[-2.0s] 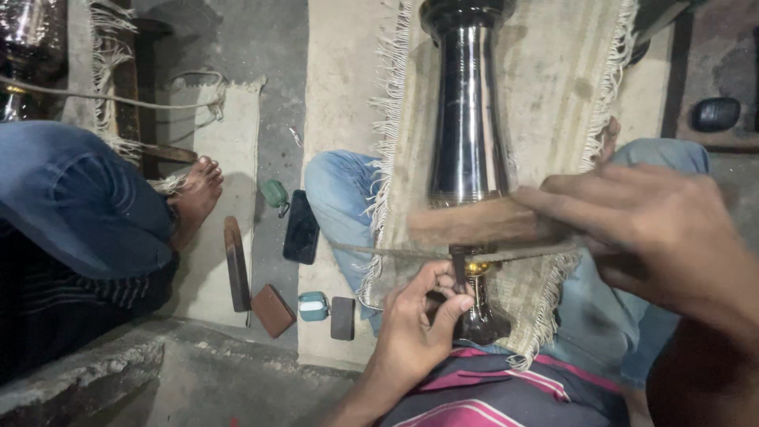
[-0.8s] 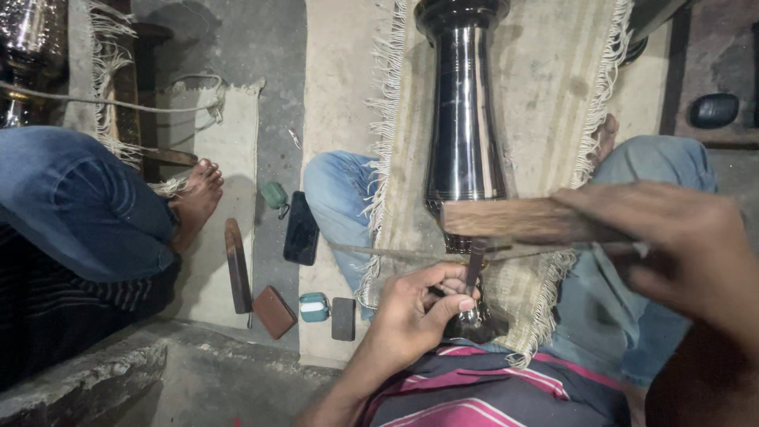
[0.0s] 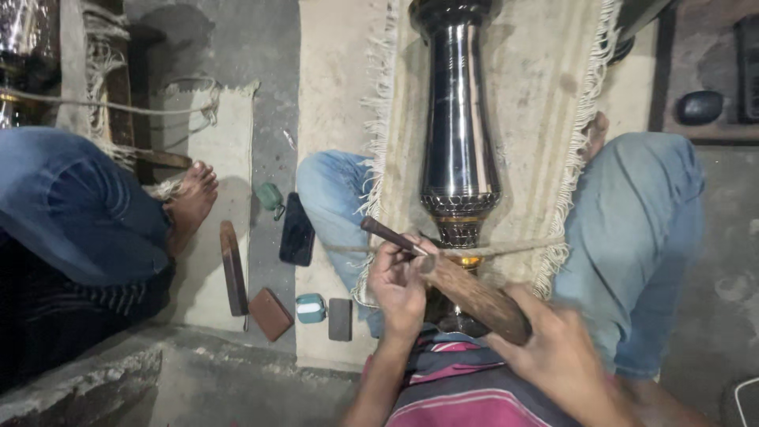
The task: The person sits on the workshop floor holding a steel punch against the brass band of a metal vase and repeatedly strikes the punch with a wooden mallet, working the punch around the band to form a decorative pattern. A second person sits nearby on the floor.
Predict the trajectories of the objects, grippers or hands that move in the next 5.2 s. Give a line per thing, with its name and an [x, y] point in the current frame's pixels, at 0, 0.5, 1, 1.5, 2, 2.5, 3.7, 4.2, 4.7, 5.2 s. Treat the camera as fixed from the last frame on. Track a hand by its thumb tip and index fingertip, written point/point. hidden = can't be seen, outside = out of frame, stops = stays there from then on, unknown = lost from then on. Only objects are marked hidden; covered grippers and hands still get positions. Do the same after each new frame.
wooden mallet stick: [477, 299] [509, 281] [648, 233] [565, 244] [499, 174] [513, 167] [657, 254] [610, 206] [603, 182] [574, 197]
steel punch: [394, 237] [390, 240] [487, 268] [489, 269] [444, 259] [444, 259] [451, 257] [451, 264] stops
left hand: [424, 258]/[415, 243] [419, 267]/[416, 248] [472, 296]/[476, 260] [472, 295]/[477, 265] [459, 295]/[451, 273] [460, 294]/[451, 272] [452, 291]/[453, 256] [442, 295]/[449, 260] [439, 294]/[452, 262] [439, 295]/[450, 266]
right hand: [495, 342]/[511, 298] [511, 335]/[510, 284] [562, 271]/[582, 244] [601, 271]/[602, 213] [579, 213]/[529, 167] [585, 212]/[546, 158] [576, 280]/[622, 240] [593, 266]/[632, 186] [602, 274]/[620, 190] [579, 281]/[573, 191]

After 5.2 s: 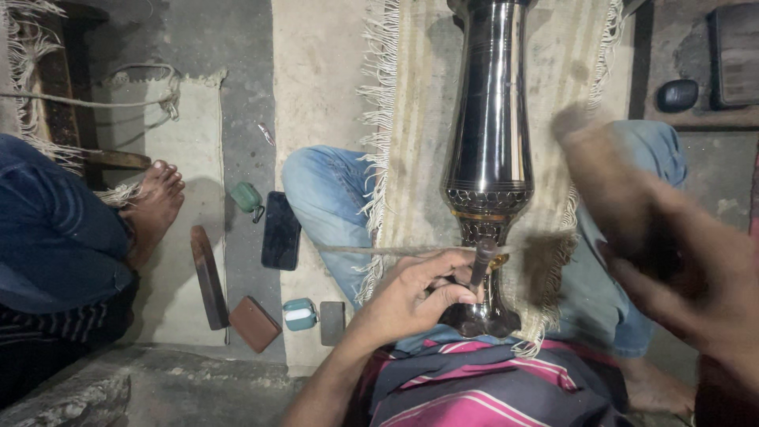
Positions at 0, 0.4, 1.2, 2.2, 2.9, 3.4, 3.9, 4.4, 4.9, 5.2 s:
wooden mallet stick: [611, 187] [637, 178] [551, 179] [561, 146] [552, 216] [656, 255] [684, 291] [654, 260] [619, 192] [676, 160]
steel punch: [480, 266] [484, 272] [464, 253] [467, 256] [488, 263] [422, 246] [430, 257] [501, 258] [515, 260] [516, 260]
left hand: [471, 294]/[479, 263] [472, 297]/[484, 276] [472, 288]/[474, 270] [471, 292]/[478, 270] [477, 296]/[486, 276] [450, 271]/[443, 251] [451, 298]/[455, 270] [500, 299]/[492, 258] [508, 299]/[504, 261] [508, 299]/[505, 260]
right hand: [616, 271]/[612, 182] [638, 261]/[617, 184] [609, 200]/[576, 130] [603, 209]/[578, 132] [658, 256]/[599, 195] [532, 282]/[550, 254] [542, 267]/[563, 239] [553, 264]/[579, 229] [663, 238]/[677, 164] [648, 219]/[697, 127]

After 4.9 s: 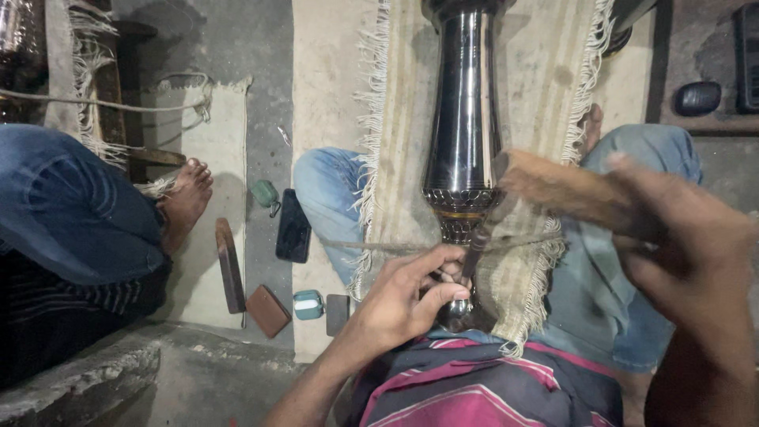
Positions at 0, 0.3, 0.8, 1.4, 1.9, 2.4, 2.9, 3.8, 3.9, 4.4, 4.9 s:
wooden mallet stick: [578, 196] [615, 166] [549, 221] [505, 202] [533, 213] [587, 257] [595, 263] [599, 205] [624, 184] [558, 211] [565, 228]
steel punch: [473, 256] [473, 256] [478, 266] [439, 252] [462, 264] [440, 258] [372, 238] [460, 258] [460, 258] [468, 263] [452, 255]
left hand: [462, 292]/[464, 257] [463, 291]/[465, 256] [460, 290]/[466, 262] [452, 287]/[447, 261] [460, 290]/[462, 261] [440, 272]/[446, 259] [398, 267]/[402, 244] [451, 291]/[455, 259] stops
right hand: [620, 241]/[627, 170] [593, 222]/[633, 135] [600, 256]/[578, 200] [593, 225]/[536, 173] [605, 257]/[547, 182] [580, 283]/[590, 224] [506, 264]/[567, 246] [607, 247]/[636, 189] [610, 252]/[643, 184] [600, 261]/[584, 205] [601, 274]/[595, 204]

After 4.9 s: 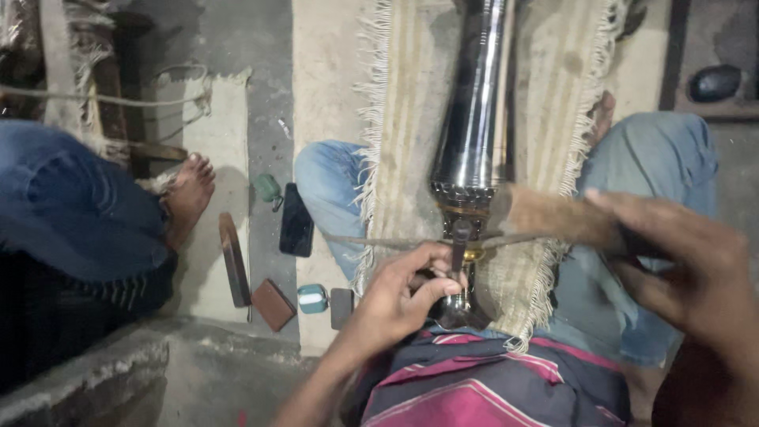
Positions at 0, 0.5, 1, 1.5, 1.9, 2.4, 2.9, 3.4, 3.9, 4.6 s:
wooden mallet stick: [575, 221] [560, 146] [524, 197] [556, 204] [563, 221] [620, 257] [622, 261] [639, 249] [631, 221] [608, 242]
steel punch: [458, 249] [450, 247] [454, 250] [470, 251] [475, 256] [398, 224] [405, 240] [479, 265] [501, 269] [497, 271]
left hand: [457, 283]/[462, 258] [455, 285]/[451, 259] [453, 284]/[459, 261] [460, 290]/[458, 267] [458, 293]/[457, 275] [420, 258]/[413, 231] [428, 278]/[431, 240] [465, 301]/[469, 257] [477, 300]/[487, 260] [470, 298]/[481, 263]
right hand: [613, 268]/[607, 196] [586, 186]/[589, 103] [599, 231]/[555, 174] [602, 242]/[590, 181] [601, 265]/[588, 201] [516, 278]/[531, 257] [491, 257]/[520, 246] [532, 261]/[565, 230] [619, 260]/[657, 203] [601, 272]/[617, 220]

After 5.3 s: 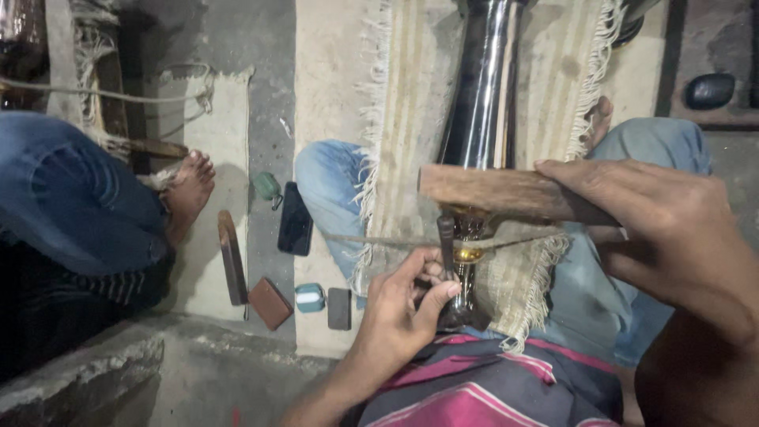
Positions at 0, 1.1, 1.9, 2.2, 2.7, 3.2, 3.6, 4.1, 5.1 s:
wooden mallet stick: [516, 195] [619, 274] [610, 274] [637, 257] [641, 223] [620, 200] [589, 201] [560, 226] [531, 143]
steel punch: [447, 247] [447, 241] [386, 234] [431, 241] [457, 250] [462, 254] [468, 253] [481, 262] [451, 247]
left hand: [454, 285]/[449, 261] [444, 269]/[451, 246] [399, 266]/[408, 242] [441, 277]/[442, 248] [449, 284]/[456, 249] [453, 285]/[461, 257] [457, 285]/[461, 254] [459, 284]/[467, 258] [455, 285]/[448, 262]
right hand: [602, 239]/[547, 168] [576, 294]/[600, 241] [508, 266]/[544, 240] [534, 255]/[572, 228] [548, 249]/[577, 219] [570, 250]/[603, 208] [580, 252]/[600, 188] [610, 260]/[612, 199] [583, 216]/[554, 153]

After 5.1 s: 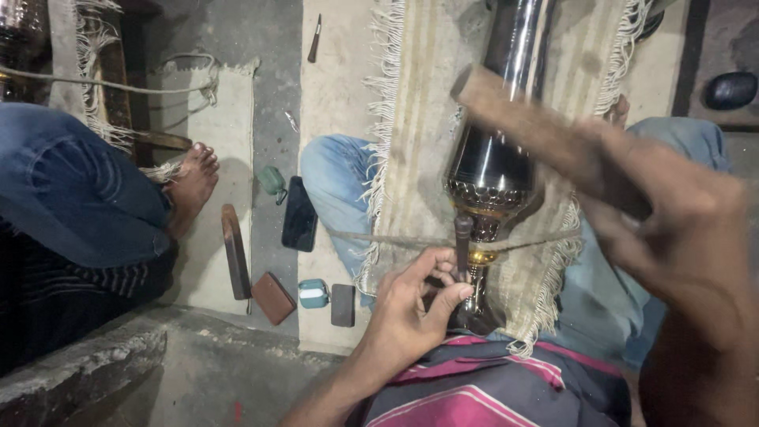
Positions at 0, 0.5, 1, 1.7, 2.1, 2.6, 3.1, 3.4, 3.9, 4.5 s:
wooden mallet stick: [551, 140] [587, 161] [559, 198] [582, 213] [585, 213] [620, 212] [517, 202] [487, 217] [496, 166] [538, 224]
steel punch: [463, 248] [468, 251] [474, 254] [468, 262] [473, 266] [470, 273] [445, 250] [438, 260] [438, 244] [466, 266]
left hand: [466, 288]/[459, 263] [465, 287]/[470, 264] [469, 291]/[468, 267] [457, 291]/[464, 261] [453, 292]/[463, 265] [448, 294]/[460, 268] [442, 285]/[446, 263] [442, 282]/[436, 266] [443, 284]/[439, 259] [449, 295]/[456, 272]
right hand: [605, 218]/[576, 151] [612, 223]/[627, 153] [602, 239]/[590, 151] [605, 260]/[611, 194] [624, 257]/[644, 184] [610, 274]/[617, 193] [611, 237]/[573, 179] [591, 256]/[525, 176] [580, 207]/[535, 136] [617, 258]/[598, 200]

